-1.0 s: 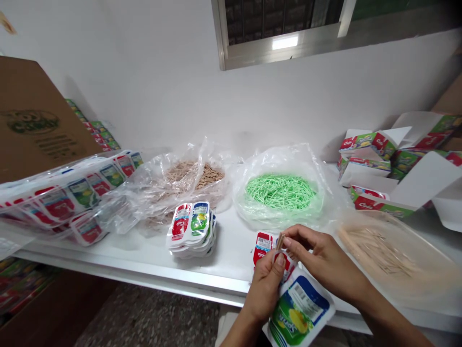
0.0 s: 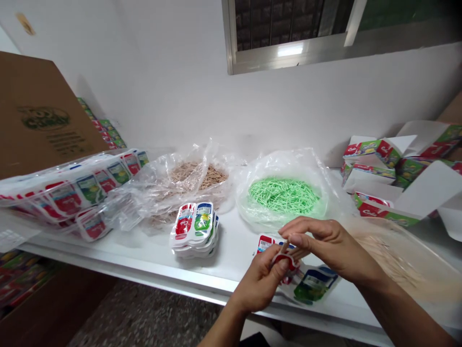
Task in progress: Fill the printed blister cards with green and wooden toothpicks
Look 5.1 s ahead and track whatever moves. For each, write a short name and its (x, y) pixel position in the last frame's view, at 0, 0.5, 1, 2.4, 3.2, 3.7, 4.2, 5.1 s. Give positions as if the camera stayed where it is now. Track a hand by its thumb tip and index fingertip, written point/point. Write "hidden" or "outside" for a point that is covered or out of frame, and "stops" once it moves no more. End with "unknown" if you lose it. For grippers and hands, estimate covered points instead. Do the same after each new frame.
red and green printed blister card: (303, 280) (277, 252) (271, 244) (191, 225) (189, 221) stops
small bunch of wooden toothpicks: (284, 249) (269, 232) (256, 234) hidden hidden hidden hidden hidden
beige plastic tray: (388, 258) (388, 258) (388, 258) hidden (383, 255) (289, 200) (228, 164) (235, 179)
left hand: (288, 261)/(297, 263) (264, 243)/(271, 240) (265, 255)/(253, 220) (182, 218)/(172, 206) (203, 174)/(202, 172) unknown
right hand: (290, 238)/(287, 246) (302, 233)/(298, 233) (292, 233)/(289, 235) (203, 207)/(207, 207) (390, 230)/(405, 237) unknown

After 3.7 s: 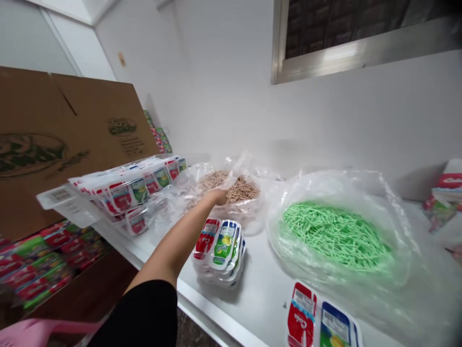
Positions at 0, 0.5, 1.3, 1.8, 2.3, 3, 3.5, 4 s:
beige plastic tray: (342, 238) (261, 178) (265, 190) (262, 188) (236, 190) (240, 185) (248, 179) (460, 221)
large handful of wooden toothpicks: hidden hidden (234, 187) (232, 180) (232, 186) (239, 185) (246, 178) (445, 217)

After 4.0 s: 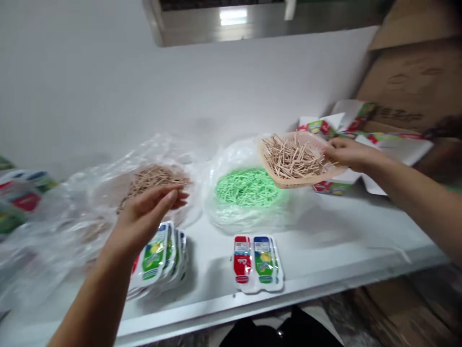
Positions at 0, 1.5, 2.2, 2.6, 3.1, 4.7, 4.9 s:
beige plastic tray: (300, 158) (339, 214) stops
large handful of wooden toothpicks: (294, 158) (337, 212) stops
red and green printed blister card: (254, 259) (254, 259) (256, 262) (258, 265) (255, 262) (240, 175) (246, 173)
left hand: (180, 195)/(184, 189) (260, 210)/(260, 209) (240, 254)/(245, 241) (257, 257)/(249, 248) (256, 251)/(249, 249) (239, 170)/(242, 174) (245, 168)/(246, 174)
right hand: (321, 153)/(322, 157) (341, 206)/(339, 206) (268, 243)/(268, 223) (265, 245)/(268, 250) (259, 241)/(262, 246) (252, 193)/(253, 194) unknown

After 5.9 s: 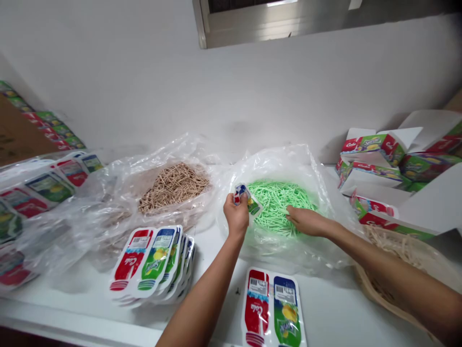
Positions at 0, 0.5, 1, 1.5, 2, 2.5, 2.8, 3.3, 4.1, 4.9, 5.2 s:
red and green printed blister card: (246, 200) (240, 198) (261, 227) (266, 284) (263, 316) (256, 318) (261, 323) (270, 337) outside outside outside
small bunch of green toothpicks: (288, 213) (279, 203) (293, 217) (282, 274) (284, 303) (284, 310) (284, 314) (291, 322) (276, 322) (278, 324) (278, 319)
left hand: (246, 193)/(244, 197) (241, 194)/(240, 201) (266, 220)/(263, 230) (260, 282)/(268, 275) (262, 322)/(271, 319) (270, 329)/(266, 316) (271, 329)/(258, 328) (259, 338)/(267, 335) outside outside (288, 345)/outside
right hand: (287, 217)/(289, 217) (280, 210)/(277, 209) (289, 220)/(289, 229) (289, 292)/(297, 291) (297, 321)/(308, 325) (292, 328)/(311, 337) (292, 333)/(307, 339) outside/(305, 338) (285, 326)/(291, 335) (289, 327)/(289, 334) (291, 329)/(283, 317)

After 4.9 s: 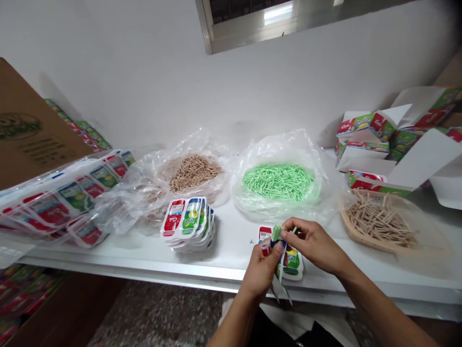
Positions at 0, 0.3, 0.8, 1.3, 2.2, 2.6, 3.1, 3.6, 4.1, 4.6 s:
red and green printed blister card: (277, 267) (278, 269) (280, 272) (280, 273) (278, 253) (273, 236) (287, 223) (295, 225) (294, 224) (295, 207)
small bunch of green toothpicks: (276, 234) (276, 233) (279, 236) (281, 237) (284, 229) (278, 218) hidden hidden hidden hidden
small bunch of wooden toothpicks: hidden hidden hidden hidden hidden hidden hidden hidden (355, 195) (386, 192)
left hand: (285, 244)/(286, 259) (282, 242)/(286, 252) (284, 244)/(286, 258) (284, 245)/(288, 260) (287, 241)/(288, 241) (280, 226)/(280, 224) (286, 223)/(282, 218) (296, 223)/(293, 228) (294, 222)/(291, 228) (294, 200)/(295, 202)
right hand: (283, 235)/(284, 239) (284, 235)/(280, 232) (286, 234)/(283, 234) (284, 236)/(285, 241) (285, 222)/(278, 223) (288, 188)/(286, 177) (313, 210)/(306, 213) (352, 205)/(364, 196) (352, 196)/(350, 194) (392, 175)/(387, 181)

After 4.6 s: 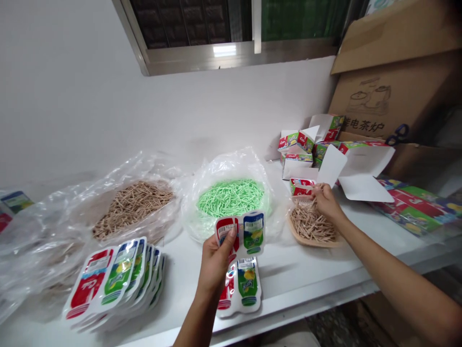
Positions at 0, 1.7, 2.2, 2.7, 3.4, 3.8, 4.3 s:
red and green printed blister card: (240, 236) hidden (258, 219) (233, 267) (228, 279) (236, 282) (235, 283)
small bunch of wooden toothpicks: (315, 200) (300, 207) (264, 239) (252, 246) (244, 261) (248, 269) (253, 269)
right hand: (315, 185)/(314, 191) (302, 197)/(297, 203) (278, 240)/(274, 246) (256, 255)/(257, 258) (251, 270)/(257, 274) (266, 270)/(259, 275) (268, 272)/(256, 270)

